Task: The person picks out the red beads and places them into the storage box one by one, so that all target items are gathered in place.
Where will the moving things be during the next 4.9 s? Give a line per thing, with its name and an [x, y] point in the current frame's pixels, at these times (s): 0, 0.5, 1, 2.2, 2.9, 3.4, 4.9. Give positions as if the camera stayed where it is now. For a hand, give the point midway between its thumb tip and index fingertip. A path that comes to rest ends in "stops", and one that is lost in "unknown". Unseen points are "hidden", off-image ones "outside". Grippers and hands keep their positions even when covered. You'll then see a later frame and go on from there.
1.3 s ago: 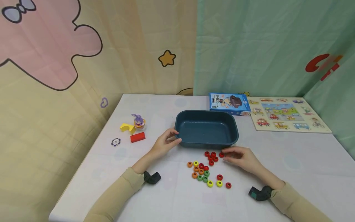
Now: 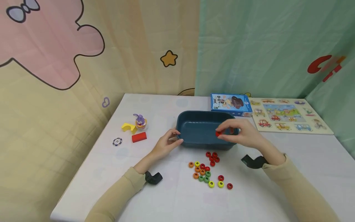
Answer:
red bead: [219, 134] [190, 121] [190, 126] stops
red bead: [217, 160] [217, 160] [217, 160] [217, 160] [217, 160] [217, 160] [196, 125]
right hand: [218, 136] [188, 121] [187, 126] [222, 151] [216, 162] [215, 162] [194, 124]

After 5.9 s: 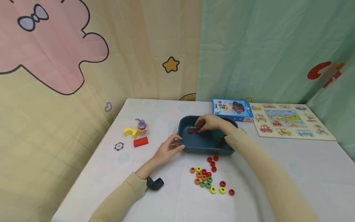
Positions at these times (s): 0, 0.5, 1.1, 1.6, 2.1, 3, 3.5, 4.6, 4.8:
red bead: [216, 158] [216, 158] [216, 158] [218, 161] [217, 161] [202, 125] [204, 131] stops
right hand: [196, 128] [213, 145] [216, 162] [216, 163] [216, 163] [201, 125] [202, 130] [207, 122] [217, 131]

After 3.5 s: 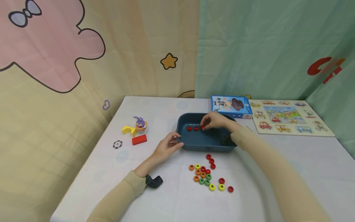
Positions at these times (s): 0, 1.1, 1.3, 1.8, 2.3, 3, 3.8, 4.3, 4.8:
red bead: [230, 189] [230, 189] [230, 189] [230, 189] [230, 189] [234, 180] [209, 123] [209, 127] [210, 128]
right hand: [201, 128] [206, 120] [216, 129] [229, 181] [230, 189] [233, 180] [207, 124] [207, 127] [208, 127]

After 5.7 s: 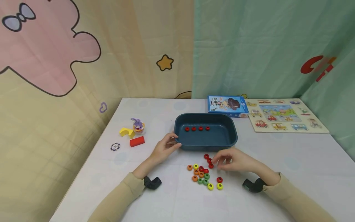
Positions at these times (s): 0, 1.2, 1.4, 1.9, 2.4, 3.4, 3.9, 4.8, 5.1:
red bead: [211, 166] [214, 163] [221, 136] [216, 126] stops
red bead: [220, 180] [220, 180] [220, 180] [220, 180] [220, 180] [220, 180] [220, 180] [214, 161] [193, 126]
right hand: [215, 166] [213, 164] [219, 140] [215, 127] [215, 129] [221, 156] [217, 177] [213, 161] [192, 126]

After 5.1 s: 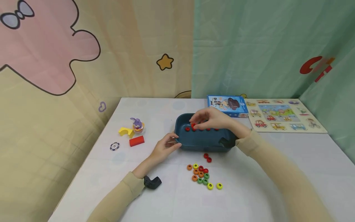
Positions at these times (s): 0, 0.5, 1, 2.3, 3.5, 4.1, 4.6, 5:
red bead: [193, 125] [186, 131] [186, 134] stops
red bead: [209, 160] [209, 160] [209, 160] [209, 160] [206, 139] [195, 130] [193, 134] [193, 135]
right hand: [192, 126] [183, 131] [184, 134] [208, 162] [205, 140] [192, 129] [191, 134] [192, 134]

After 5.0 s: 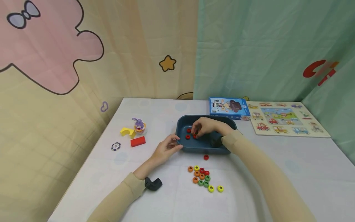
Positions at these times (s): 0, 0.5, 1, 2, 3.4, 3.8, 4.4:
red bead: [206, 157] [206, 157] [206, 157] [206, 158] [202, 132] [203, 135] [203, 135]
right hand: [193, 135] [201, 131] [208, 163] [206, 161] [199, 132] [200, 135] [200, 131]

